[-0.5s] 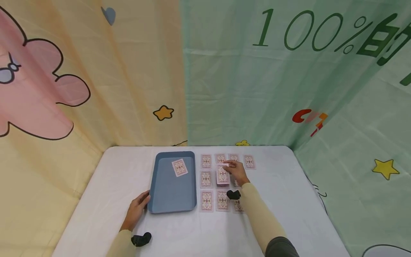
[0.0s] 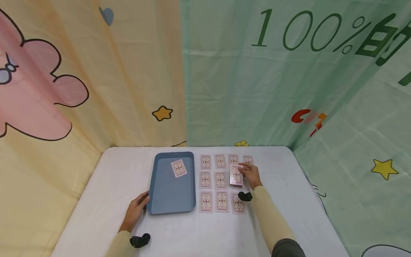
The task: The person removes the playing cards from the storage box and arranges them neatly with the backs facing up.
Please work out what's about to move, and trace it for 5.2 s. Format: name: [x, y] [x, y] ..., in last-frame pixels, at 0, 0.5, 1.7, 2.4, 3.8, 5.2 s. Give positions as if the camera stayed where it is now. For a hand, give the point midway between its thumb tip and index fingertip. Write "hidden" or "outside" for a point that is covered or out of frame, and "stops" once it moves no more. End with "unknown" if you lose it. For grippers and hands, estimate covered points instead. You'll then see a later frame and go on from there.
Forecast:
red-backed playing card: [236, 175] [251, 178] [252, 181] hidden [252, 181] [252, 181]
right hand: [238, 166] [253, 170] [255, 174] [233, 167] [178, 162] [175, 169]

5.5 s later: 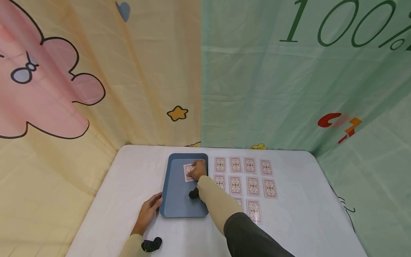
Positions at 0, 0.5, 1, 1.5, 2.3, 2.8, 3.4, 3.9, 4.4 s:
red-backed playing card: [190, 173] [189, 174] [189, 176] [188, 179] [213, 190] [235, 196] [254, 199] [270, 208] hidden
right hand: [188, 171] [188, 172] [189, 172] [189, 173] [214, 181] [236, 187] [256, 193] [273, 202] unknown

